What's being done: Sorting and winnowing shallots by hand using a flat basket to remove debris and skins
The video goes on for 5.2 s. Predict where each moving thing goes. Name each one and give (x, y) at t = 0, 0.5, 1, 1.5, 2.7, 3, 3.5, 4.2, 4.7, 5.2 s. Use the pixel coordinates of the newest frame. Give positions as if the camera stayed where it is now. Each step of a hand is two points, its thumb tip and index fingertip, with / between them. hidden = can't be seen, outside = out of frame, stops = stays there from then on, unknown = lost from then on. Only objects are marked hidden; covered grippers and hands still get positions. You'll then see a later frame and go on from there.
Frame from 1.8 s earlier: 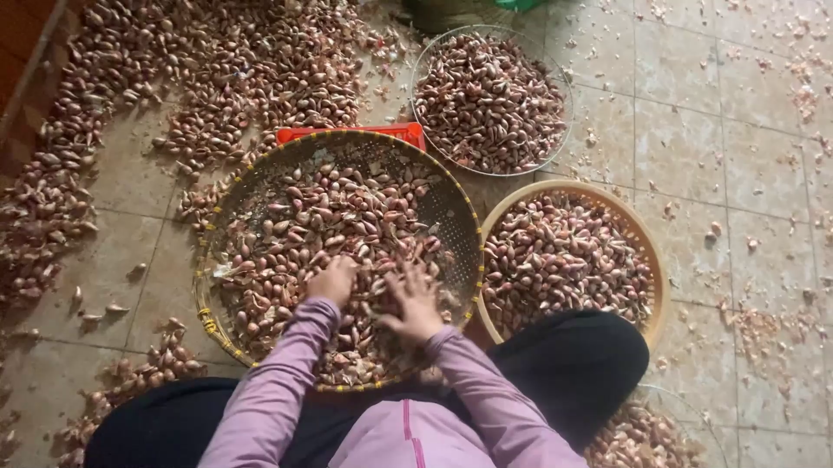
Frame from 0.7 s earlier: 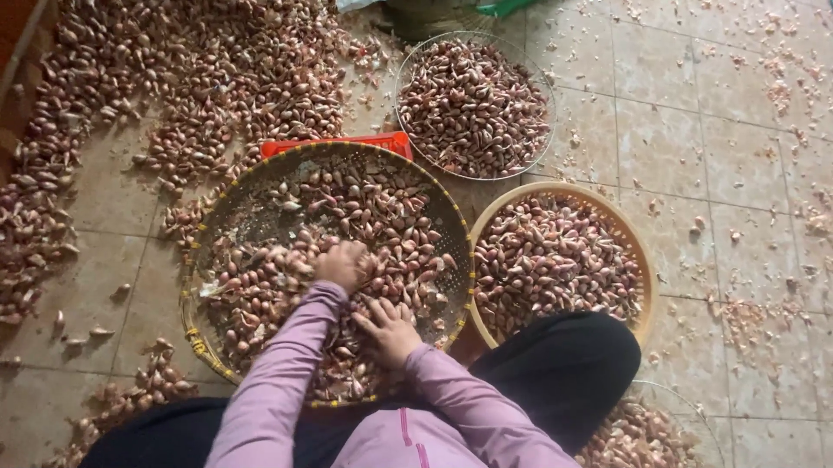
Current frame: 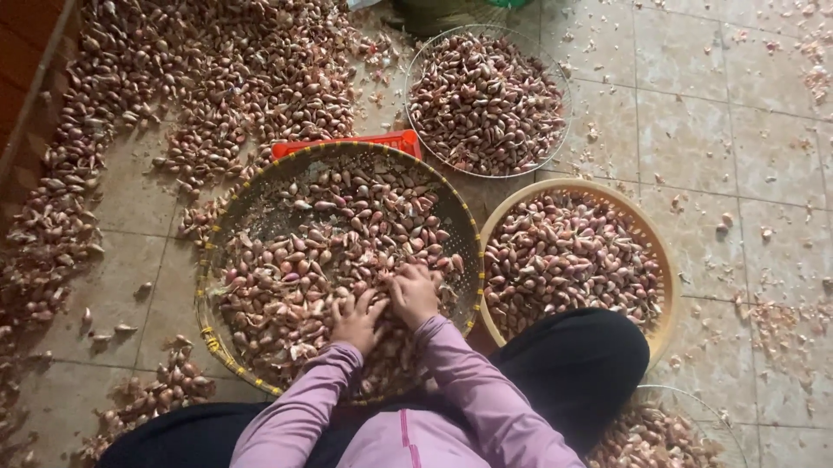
heap of unpeeled shallots: (336, 276) (346, 277) (358, 270) (357, 279) (341, 286) (336, 286) (351, 278) stops
left hand: (383, 326)/(383, 301) (374, 307)/(385, 297) (319, 211)/(326, 199) (328, 238)/(334, 226) (322, 282)/(302, 275) (403, 300)/(401, 277) (336, 279)/(333, 259) (359, 292)/(354, 273) (373, 295)/(362, 282) (363, 302)/(345, 285)
right hand: (386, 275)/(393, 287) (402, 234)/(406, 232) (388, 255)/(387, 242) (411, 268)/(404, 270) (405, 296)/(404, 287) (448, 302)/(453, 265) (457, 280)/(456, 267) (389, 306)/(381, 292) (375, 311)/(374, 307) (405, 296)/(411, 264)

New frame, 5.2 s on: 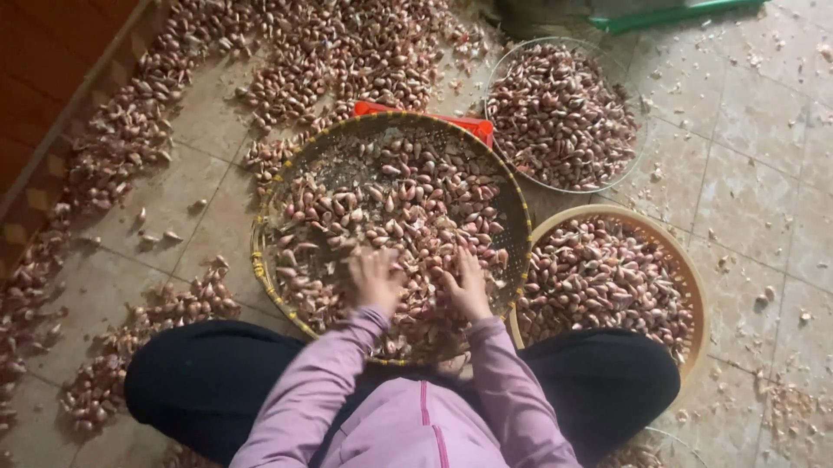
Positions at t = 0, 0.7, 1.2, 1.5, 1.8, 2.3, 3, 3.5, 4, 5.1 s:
heap of unpeeled shallots: (393, 242) (392, 238) (388, 237) (386, 237) (385, 234) (386, 232) (385, 232) (385, 235) (383, 228) (388, 237)
left hand: (400, 270)/(387, 249) (385, 187)/(380, 192) (393, 342)/(406, 290) (396, 278)/(402, 267) (363, 206)/(363, 209) (407, 270)/(423, 242) (381, 255)/(388, 237) (385, 263)/(382, 264) (457, 242)/(450, 236) (450, 217)/(451, 186)
right hand: (444, 274)/(458, 245) (431, 305)/(443, 255) (418, 278)/(414, 272) (437, 269)/(429, 262) (431, 238)/(427, 227) (449, 242)/(460, 219) (425, 266)/(427, 242) (437, 279)/(428, 262) (420, 295)/(412, 293) (455, 274)/(448, 263)

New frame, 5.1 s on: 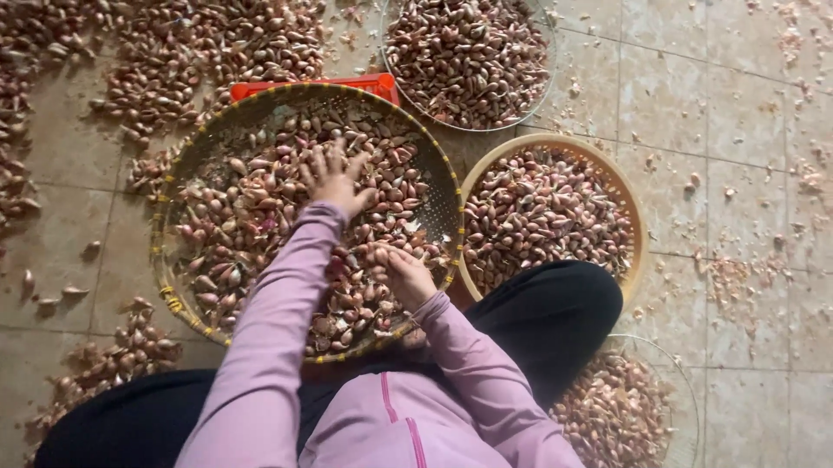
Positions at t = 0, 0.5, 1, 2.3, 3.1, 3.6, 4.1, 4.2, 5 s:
left hand: (372, 191)/(364, 157) (320, 218)/(318, 197) (361, 258)/(356, 245) (360, 225)/(373, 238) (392, 255)/(386, 253) (366, 219)/(370, 214) (378, 258)/(380, 260) (369, 256)/(372, 256) (254, 172)/(250, 181)
right hand: (389, 252)/(379, 242) (420, 246)/(416, 238) (365, 283)/(366, 243) (380, 260)/(386, 255) (395, 248)/(384, 242) (403, 247)/(400, 242) (374, 273)/(370, 269) (370, 279)/(369, 272) (552, 240)/(539, 236)

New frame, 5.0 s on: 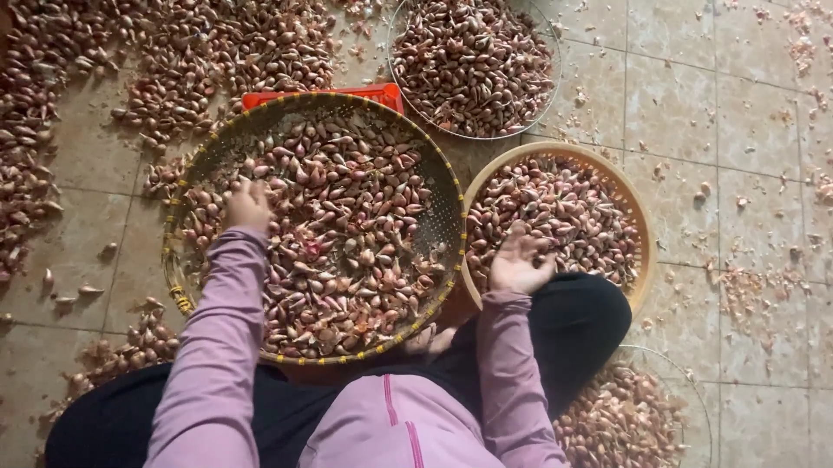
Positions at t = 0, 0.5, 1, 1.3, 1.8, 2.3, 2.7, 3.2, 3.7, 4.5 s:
left hand: (264, 184)/(260, 192) (364, 326)/(363, 277) (356, 227)/(352, 273) (334, 224)/(341, 213) (334, 241)/(341, 231) (358, 289)/(362, 270) (361, 283)/(367, 268) (324, 230)/(314, 215) (363, 264)/(371, 267) (349, 241)/(345, 229)
right hand: (555, 248)/(542, 244) (375, 307)/(372, 261) (395, 269)/(386, 266) (403, 254)/(402, 244) (391, 258)/(391, 248) (360, 289)/(352, 258) (378, 272)/(385, 264) (387, 266)/(389, 267) (377, 260)/(374, 247) (539, 234)/(527, 245)

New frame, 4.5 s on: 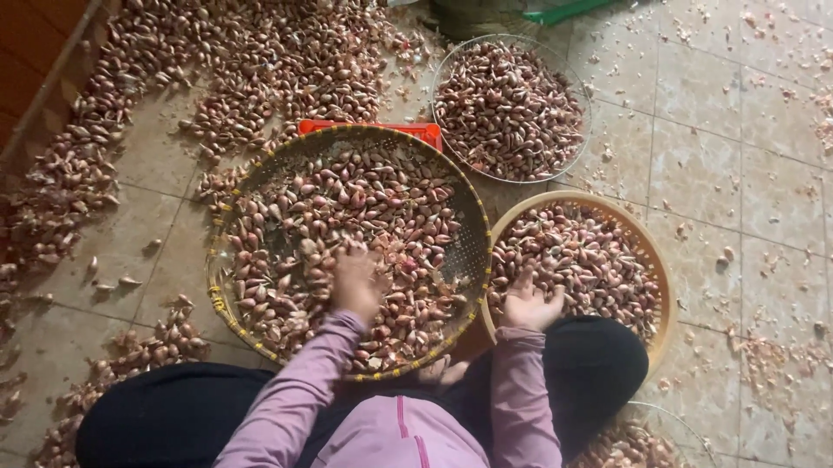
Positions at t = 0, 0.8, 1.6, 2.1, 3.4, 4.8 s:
heap of unpeeled shallots: (346, 256) (364, 263) (373, 260) stops
left hand: (379, 267)/(376, 255) (325, 195)/(306, 182) (377, 256)/(381, 250) (341, 248)/(376, 255) (381, 291)/(378, 280) (381, 288)/(394, 270)
right hand: (560, 281)/(547, 290) (438, 288)/(441, 268) (413, 291)/(410, 275) (408, 286)/(405, 272) (561, 264)/(557, 282) (416, 288)/(420, 285)

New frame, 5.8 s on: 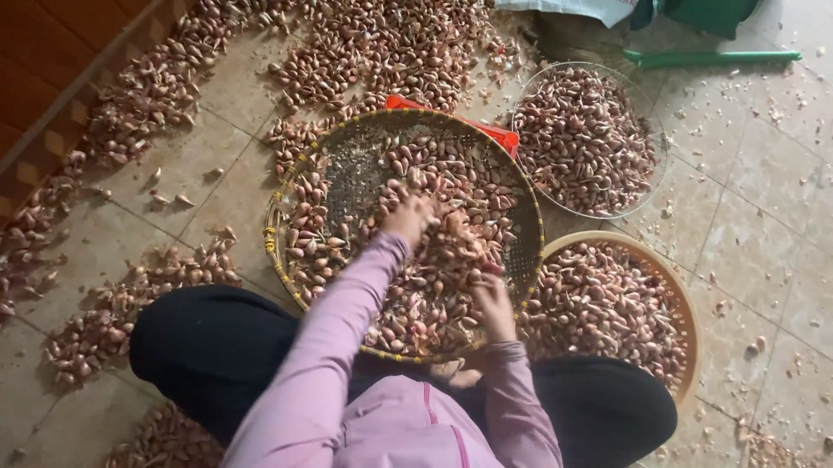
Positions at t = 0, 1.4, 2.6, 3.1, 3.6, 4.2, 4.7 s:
left hand: (428, 218)/(423, 205) (426, 258)/(424, 257) (415, 241)/(420, 235) (414, 315)/(432, 282) (365, 207)/(359, 204) (370, 192)/(366, 191) (382, 228)/(383, 212)
right hand: (475, 291)/(478, 275) (432, 300)/(425, 299) (433, 295)/(430, 279) (450, 292)/(450, 259) (444, 267)/(441, 254) (404, 303)/(403, 290) (418, 296)/(423, 289)

